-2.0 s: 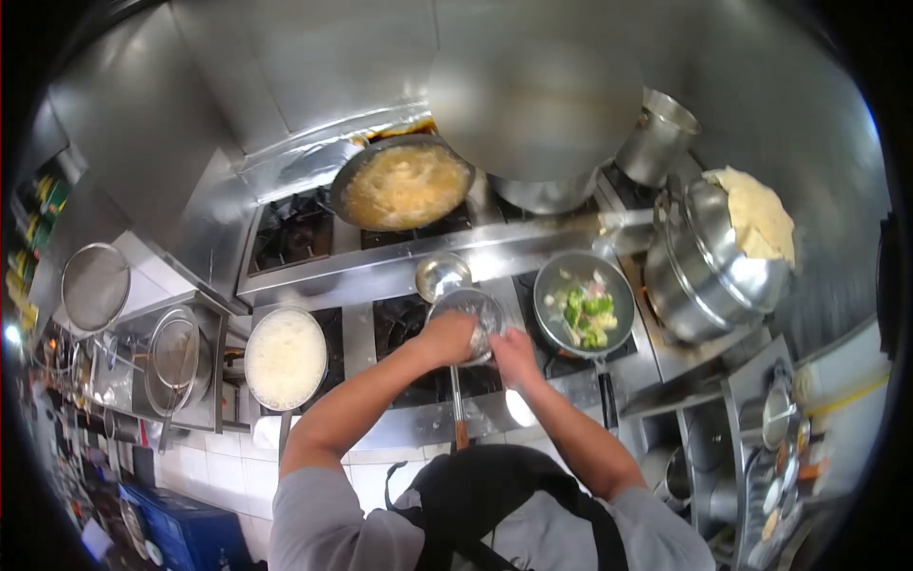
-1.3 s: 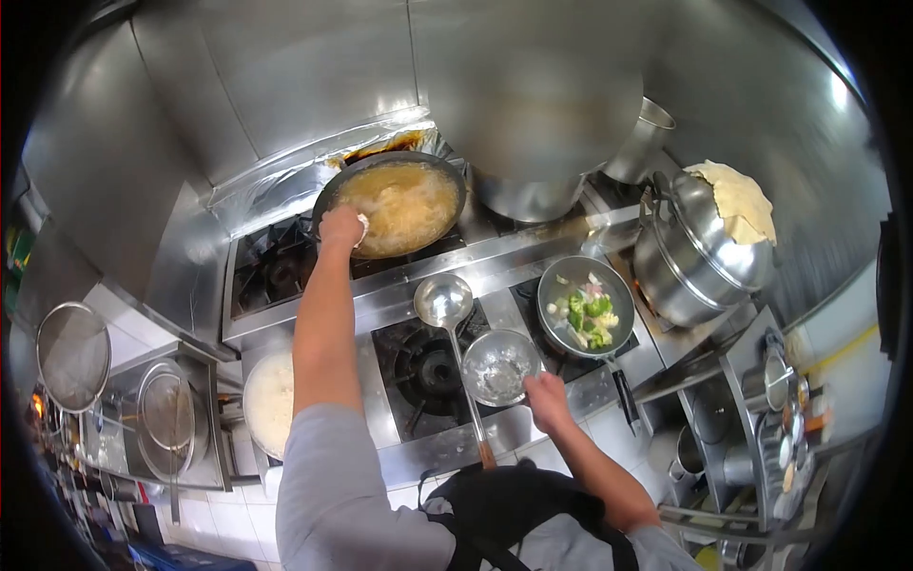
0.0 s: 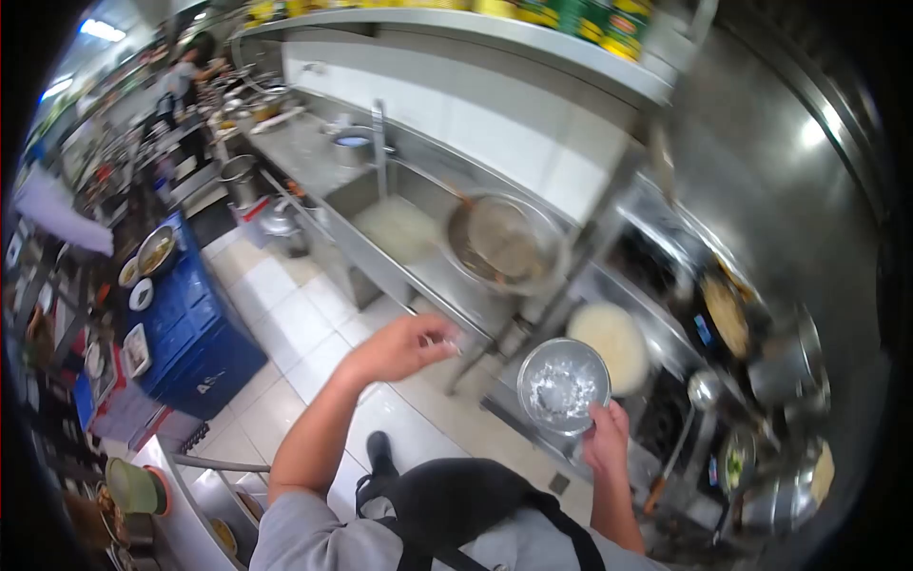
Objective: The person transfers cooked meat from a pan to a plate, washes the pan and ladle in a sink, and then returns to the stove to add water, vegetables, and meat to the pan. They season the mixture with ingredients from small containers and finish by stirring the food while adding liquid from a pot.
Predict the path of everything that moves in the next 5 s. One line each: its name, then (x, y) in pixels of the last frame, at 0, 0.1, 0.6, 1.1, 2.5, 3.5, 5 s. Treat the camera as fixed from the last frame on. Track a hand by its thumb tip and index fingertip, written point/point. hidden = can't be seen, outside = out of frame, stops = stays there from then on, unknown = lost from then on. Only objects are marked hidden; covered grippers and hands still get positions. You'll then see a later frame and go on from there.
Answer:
small steel bowl: (562, 385) (491, 320) (349, 215) (371, 172) (370, 168) (382, 155) (342, 186)
left hand: (455, 347)/(454, 334) (402, 321)/(403, 312) (335, 212)/(337, 213) (344, 172)/(345, 177) (378, 181)/(380, 188) (384, 164)/(385, 162) (410, 154)/(409, 160)
right hand: (592, 403)/(588, 395) (539, 351)/(534, 347) (369, 202)/(370, 204) (390, 180)/(391, 181) (374, 199)/(379, 200) (394, 197)/(390, 197) (349, 205)/(352, 203)

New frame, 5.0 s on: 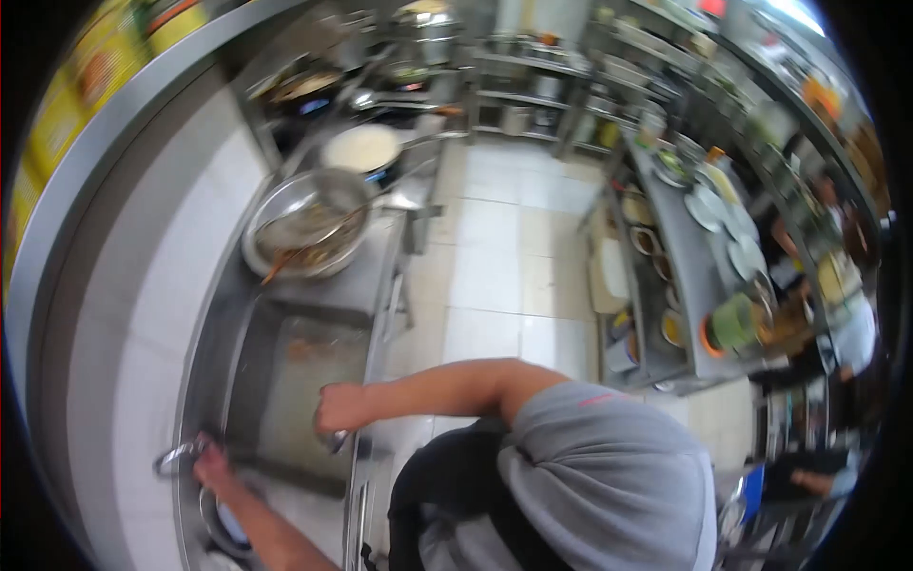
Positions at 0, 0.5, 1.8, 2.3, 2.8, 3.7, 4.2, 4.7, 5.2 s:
small steel bowl: (335, 433) (536, 311) (709, 176) (682, 129) hidden hidden hidden hidden hidden
steel ladle with wooden handle: (404, 104) (404, 104) (404, 104) (404, 104) (404, 104) (494, 52) (518, 58) (502, 33) (512, 32)
left hand: (203, 441)/(209, 447) (301, 374)/(311, 371) (521, 206)/(515, 210) (511, 207)/(504, 215) (479, 217)/(476, 223) (485, 61)/(482, 61) (523, 58)/(520, 58) (504, 16)/(502, 17) (515, 7)/(516, 12)
right hand: (343, 429)/(339, 423) (522, 317)/(522, 314) (720, 183)/(717, 182) (598, 115)/(596, 120) (522, 143)/(521, 147) (518, 54)/(517, 57) (529, 47)/(530, 53) (563, 51)/(563, 52) (568, 50)/(568, 51)

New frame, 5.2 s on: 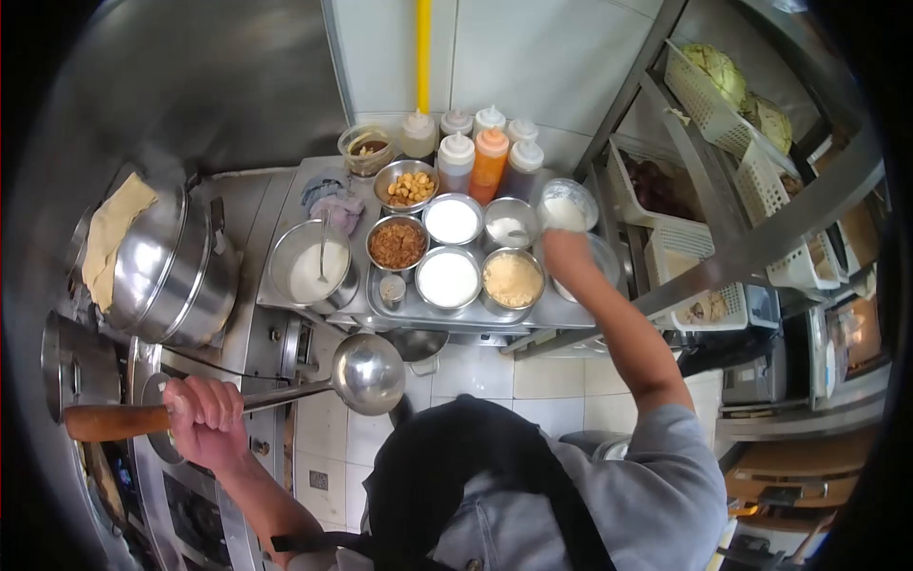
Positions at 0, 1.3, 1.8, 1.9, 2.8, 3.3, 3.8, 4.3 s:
steel ladle with wooden handle: (264, 398) (274, 333) (271, 344) (273, 339) (297, 328) (311, 326) (328, 319) (294, 370)
small metal seasoning spoon: (525, 234) (455, 230) (471, 233) (475, 231) (532, 280) (540, 281) (531, 272) (525, 289)
left hand: (171, 393)/(194, 419) (158, 326)/(199, 360) (156, 339)/(196, 369) (159, 332)/(198, 362) (177, 317)/(218, 350) (205, 311)/(249, 348) (218, 298)/(269, 335) (171, 398)/(221, 421)
right hand: (551, 242)/(551, 240) (494, 239)/(495, 236) (490, 235)/(495, 235) (492, 236)/(498, 236) (564, 289)/(564, 285) (567, 293)/(571, 294) (558, 286)/(564, 287) (546, 293)/(549, 285)

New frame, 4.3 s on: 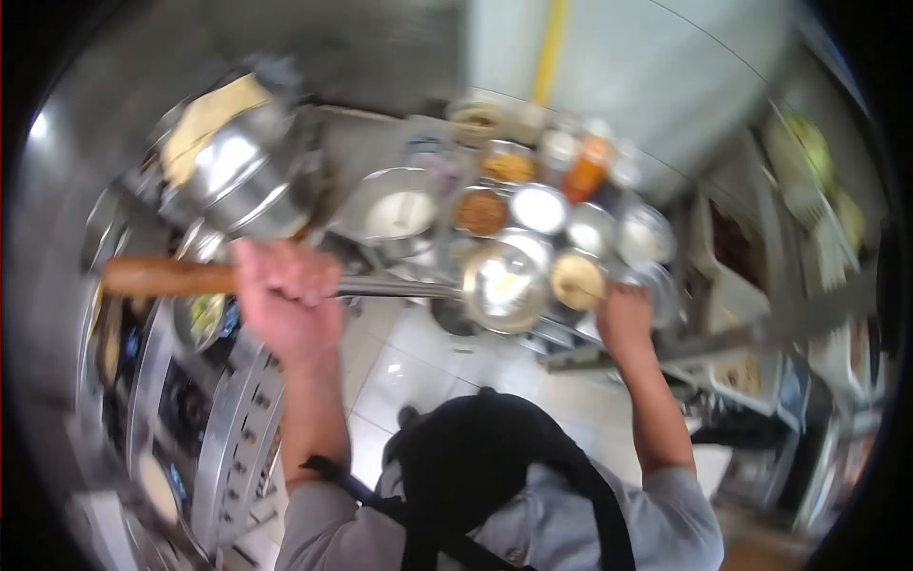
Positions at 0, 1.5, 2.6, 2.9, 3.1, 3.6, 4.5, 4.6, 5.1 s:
steel ladle with wooden handle: (349, 285) (214, 298) (216, 318) (204, 326) (215, 313) (202, 301) (167, 444) (170, 457) (152, 458)
left hand: (231, 249)/(270, 285) (302, 464)/(305, 467) (288, 480)/(293, 481) (292, 476)/(297, 477) (298, 480)/(302, 482) (287, 459)/(295, 464) (323, 538)/(329, 538) (334, 555)/(340, 556) (226, 566)/(234, 556)
right hand: (604, 301)/(609, 295) (215, 301)/(221, 300) (226, 327)/(228, 317) (212, 336)/(216, 330) (219, 320)/(222, 311) (201, 308)/(207, 311) (181, 453)/(177, 447) (187, 467)/(182, 460) (160, 456)/(152, 451)

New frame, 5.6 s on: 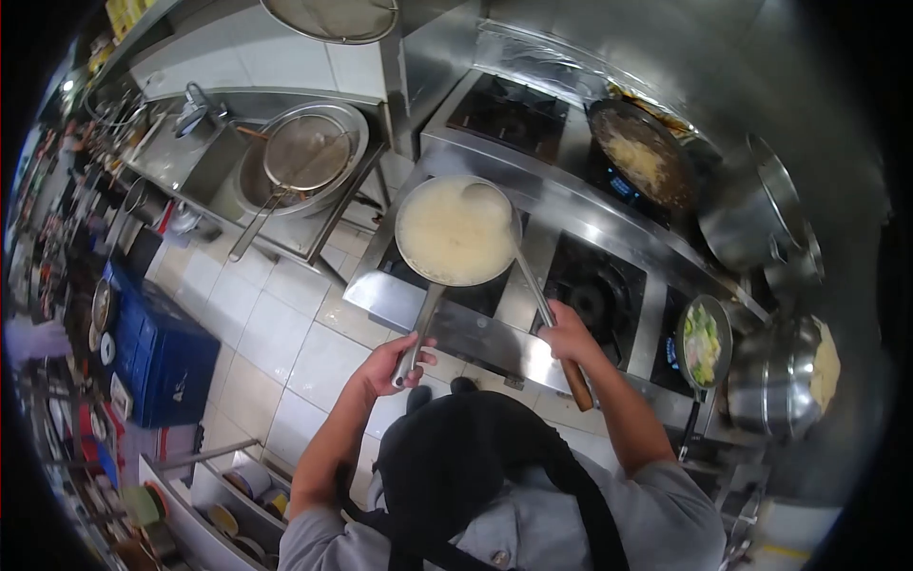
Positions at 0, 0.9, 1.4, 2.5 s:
steel ladle with wooden handle: (538, 293) (526, 300) (504, 288) (504, 330)
right hand: (543, 331)/(543, 320) (536, 341)/(539, 305) (517, 325)/(517, 303) (514, 377)/(501, 353)

